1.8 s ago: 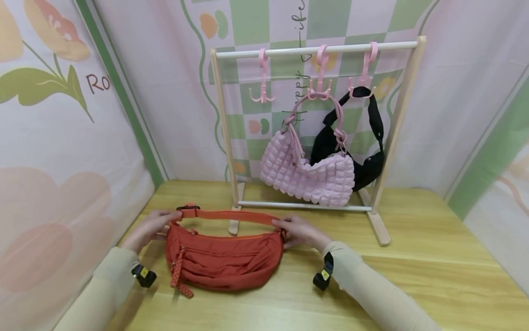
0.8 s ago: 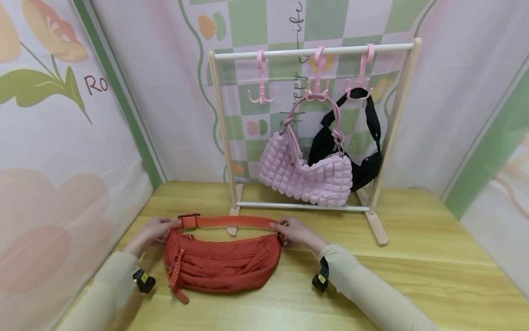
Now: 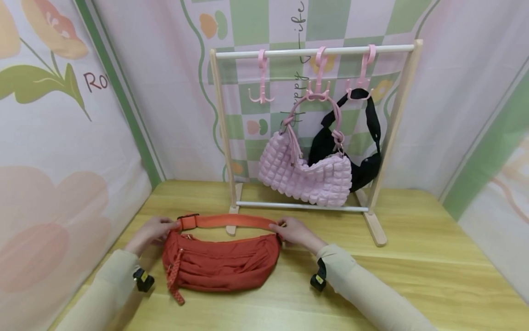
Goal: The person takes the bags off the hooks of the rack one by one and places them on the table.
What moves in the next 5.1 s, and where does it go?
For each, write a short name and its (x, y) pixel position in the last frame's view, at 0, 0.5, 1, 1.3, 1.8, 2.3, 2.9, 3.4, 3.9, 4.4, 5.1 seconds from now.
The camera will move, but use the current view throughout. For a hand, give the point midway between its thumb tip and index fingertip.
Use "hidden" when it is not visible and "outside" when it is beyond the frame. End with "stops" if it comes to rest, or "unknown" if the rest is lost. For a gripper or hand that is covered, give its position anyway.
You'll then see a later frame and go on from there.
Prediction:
left hand: (190, 227) (189, 228) (188, 229) (187, 228) (185, 217) (192, 199) (208, 180) (227, 171) (243, 160) (256, 147) (268, 131)
right hand: (283, 227) (284, 227) (284, 227) (284, 227) (290, 221) (301, 209) (319, 193) (339, 181) (353, 171) (360, 160) (365, 149)

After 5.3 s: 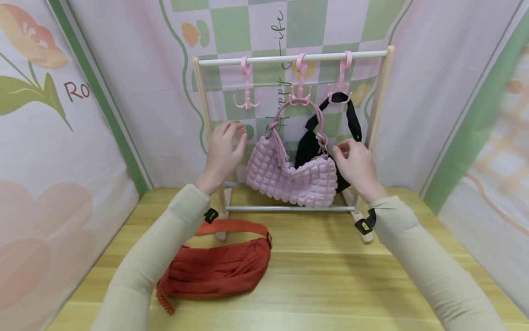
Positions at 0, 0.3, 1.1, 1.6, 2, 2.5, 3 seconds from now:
left hand: (257, 130) (261, 123) (269, 108) (277, 99) (281, 89) (283, 77) unknown
right hand: (347, 147) (347, 143) (343, 132) (344, 128) (342, 125) (341, 122) unknown

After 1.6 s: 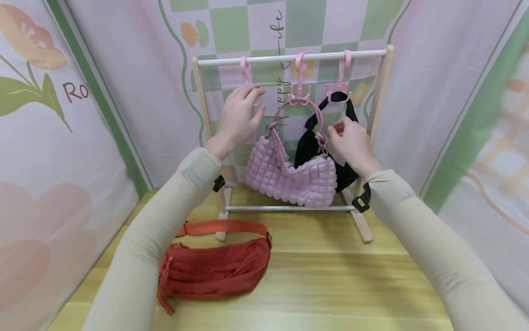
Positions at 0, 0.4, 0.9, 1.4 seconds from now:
left hand: (276, 99) (280, 88) (283, 77) unknown

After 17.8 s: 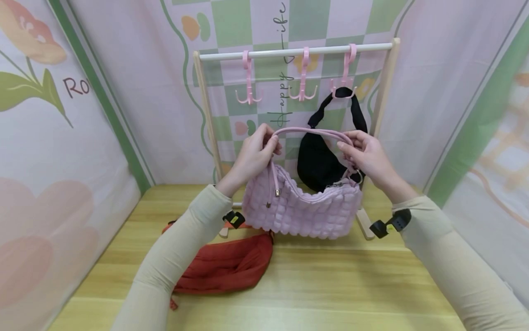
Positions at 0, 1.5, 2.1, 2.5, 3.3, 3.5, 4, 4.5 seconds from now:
left hand: (289, 138) (283, 139) (276, 142) (278, 146) (275, 158) stops
right hand: (349, 143) (353, 154) (354, 157) (359, 158) (364, 158) (366, 160) (367, 159) (373, 159)

